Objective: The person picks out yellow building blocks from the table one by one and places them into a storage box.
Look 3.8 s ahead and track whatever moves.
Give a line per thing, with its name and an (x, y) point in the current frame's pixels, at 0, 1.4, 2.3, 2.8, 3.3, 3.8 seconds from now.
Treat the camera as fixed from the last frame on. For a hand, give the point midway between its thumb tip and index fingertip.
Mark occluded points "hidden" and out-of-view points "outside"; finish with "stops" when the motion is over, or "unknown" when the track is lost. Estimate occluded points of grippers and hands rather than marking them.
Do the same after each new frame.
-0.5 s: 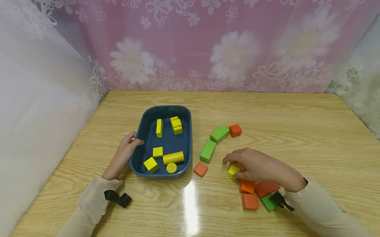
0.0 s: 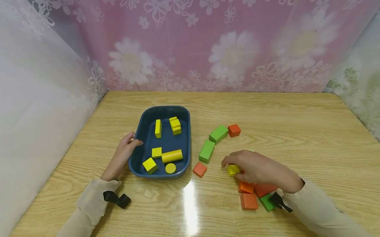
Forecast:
small yellow cube block: (233, 170) (224, 157) (195, 140) (182, 141) (173, 143) (170, 140)
right hand: (232, 172) (225, 159) (197, 142) (183, 144) (175, 145) (171, 142)

